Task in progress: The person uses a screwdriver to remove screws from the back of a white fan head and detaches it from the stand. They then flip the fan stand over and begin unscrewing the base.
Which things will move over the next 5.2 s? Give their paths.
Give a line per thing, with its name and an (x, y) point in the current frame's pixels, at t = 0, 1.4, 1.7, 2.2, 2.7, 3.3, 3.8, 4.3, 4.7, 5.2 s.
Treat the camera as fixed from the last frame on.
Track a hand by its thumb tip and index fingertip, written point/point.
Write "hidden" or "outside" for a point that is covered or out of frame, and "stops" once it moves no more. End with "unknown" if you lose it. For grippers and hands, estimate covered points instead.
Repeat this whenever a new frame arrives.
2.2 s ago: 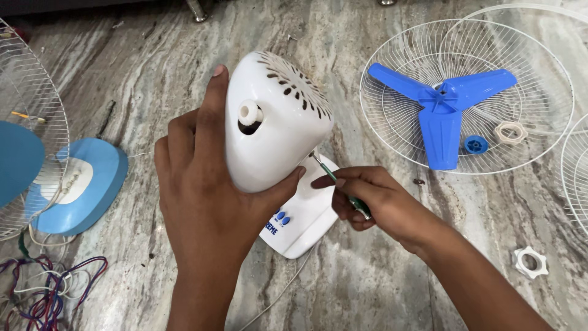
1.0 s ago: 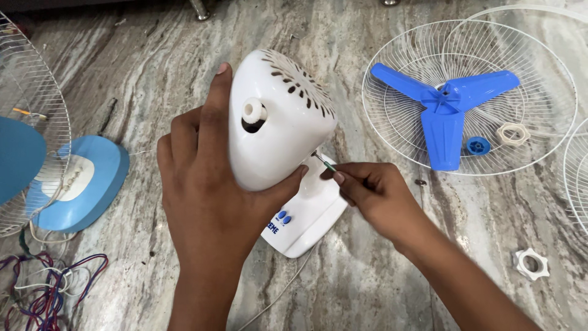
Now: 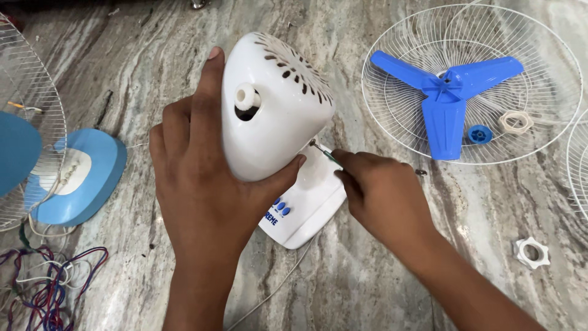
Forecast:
green screwdriver: (333, 159) (340, 164) (339, 161) (332, 157) (330, 151) (338, 164) (334, 158) (331, 151) (333, 158) (362, 178)
right hand: (337, 174)/(331, 154) (342, 153)/(322, 170) (338, 165)/(324, 159) (333, 164)/(322, 175) (359, 176)/(339, 148) (336, 169)/(324, 164) (336, 151)/(321, 169) (356, 164)/(341, 147) (335, 162)/(320, 171) (329, 170)/(337, 156)

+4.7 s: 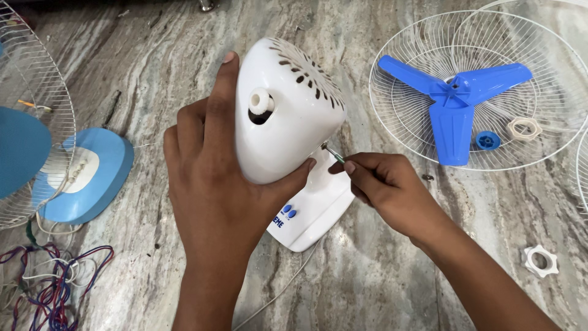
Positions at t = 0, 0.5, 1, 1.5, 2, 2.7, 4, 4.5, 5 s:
green screwdriver: (341, 161) (369, 181) (353, 164) (354, 154) (359, 154) (352, 149) (354, 147) (356, 149) (359, 150)
right hand: (342, 164)/(327, 173) (336, 172)/(344, 159) (329, 159)/(332, 156) (331, 152)/(329, 156) (330, 151)/(328, 151) (329, 142)/(325, 161) (332, 152)/(325, 158) (329, 147)/(326, 157) (329, 151)/(331, 144)

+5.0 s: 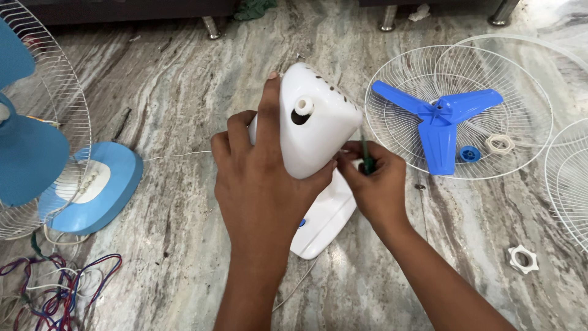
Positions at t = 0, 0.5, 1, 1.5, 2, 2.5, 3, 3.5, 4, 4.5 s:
white fan motor head: (313, 120) (316, 120) (316, 122) (319, 123) (324, 125) (322, 124) (320, 132) (312, 131) stops
green screwdriver: (366, 154) (361, 160) (364, 159) (368, 160) (362, 167) (368, 165) (510, 167) outside outside (447, 159)
metal pivot screw: hidden hidden hidden hidden hidden hidden (488, 164) outside outside outside
left hand: (328, 162)/(273, 82) (330, 161)/(273, 79) (330, 162)/(275, 82) (333, 168)/(277, 82) (336, 163)/(284, 80) (336, 162)/(281, 79) (329, 186)/(273, 90) (320, 183)/(266, 95) (320, 183)/(264, 90) (317, 183)/(269, 89)
right hand: (339, 155)/(340, 150) (339, 164)/(341, 159) (339, 160)/(337, 161) (342, 155)/(339, 155) (337, 171)/(340, 161) (341, 170)/(343, 163) (480, 170)/(478, 162) outside outside (436, 164)/(428, 159)

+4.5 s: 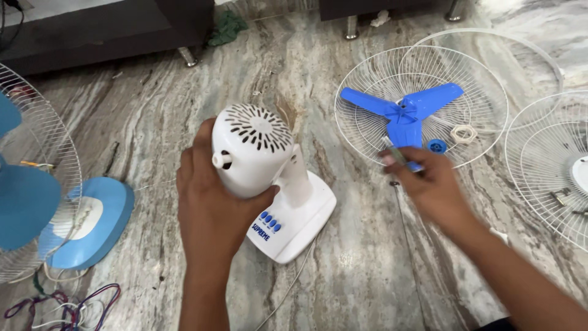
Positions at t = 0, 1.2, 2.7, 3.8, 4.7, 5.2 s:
white fan motor head: (252, 150) (204, 206) (238, 205) (279, 163) (269, 166) (273, 166)
white fan stand with base: (294, 211) (294, 211) (318, 200) (305, 224) (297, 227) (292, 229)
green screwdriver: (400, 156) (341, 191) (348, 184) (329, 193) (334, 205) (331, 208)
left hand: (274, 195)/(215, 119) (235, 231)/(214, 207) (283, 146)/(242, 121) (262, 215)/(235, 203) (236, 194)/(243, 185) (242, 187)/(250, 187)
right hand: (390, 163)/(384, 158) (334, 194)/(326, 186) (340, 189)/(332, 183) (313, 201)/(304, 189) (321, 214)/(313, 208) (314, 214)/(308, 209)

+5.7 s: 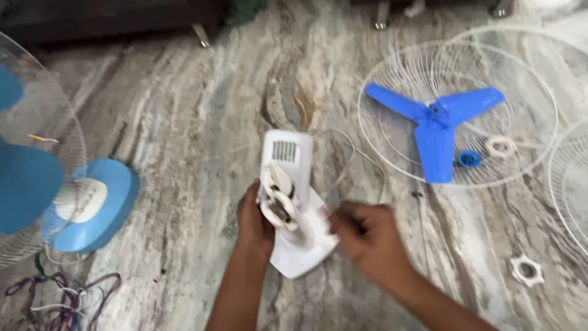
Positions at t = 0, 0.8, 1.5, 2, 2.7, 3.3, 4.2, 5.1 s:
white fan motor head: (287, 161) (256, 149) (265, 151) (314, 137) (432, 117) (477, 195) (400, 174) (372, 183)
white fan stand with base: (301, 234) (287, 239) (287, 239) (301, 225) (205, 228) (205, 218) (214, 217) (220, 237)
green screwdriver: (351, 223) (276, 96) (365, 132) (405, 138) hidden hidden hidden hidden
left hand: (257, 180)/(272, 177) (250, 173)/(224, 165) (241, 156)/(194, 109) (348, 241)/(325, 189) (326, 215)/(302, 181) (333, 206)/(297, 173) (306, 206)/(291, 176) (291, 222)/(288, 200)
right hand: (332, 218)/(333, 228) (241, 131)/(281, 102) (310, 143)/(351, 98) (348, 142)/(403, 88) (493, 184)/(449, 137) (430, 207)/(428, 193) (405, 206)/(398, 198) (378, 211)/(392, 176)

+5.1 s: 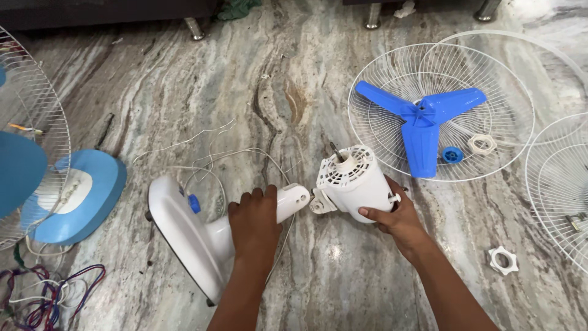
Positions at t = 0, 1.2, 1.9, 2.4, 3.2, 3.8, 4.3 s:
white fan motor head: (355, 184) (325, 123) stops
white fan stand with base: (198, 239) (228, 232) (297, 250) (347, 240) (329, 211) (321, 194) (321, 189)
green screwdriver: hidden hidden hidden hidden (411, 179) (333, 211) (320, 204)
left hand: (273, 223)/(270, 200) (305, 224)/(308, 205) outside (273, 206)/(299, 200) (274, 205)/(297, 208) (264, 198)/(291, 196) (267, 198)/(290, 197)
right hand: (360, 211)/(375, 177) (206, 238)/(252, 224) (302, 196)/(320, 215) (409, 194)/(381, 202) (420, 179)/(421, 160) (335, 222)/(326, 199) (320, 214)/(313, 191)

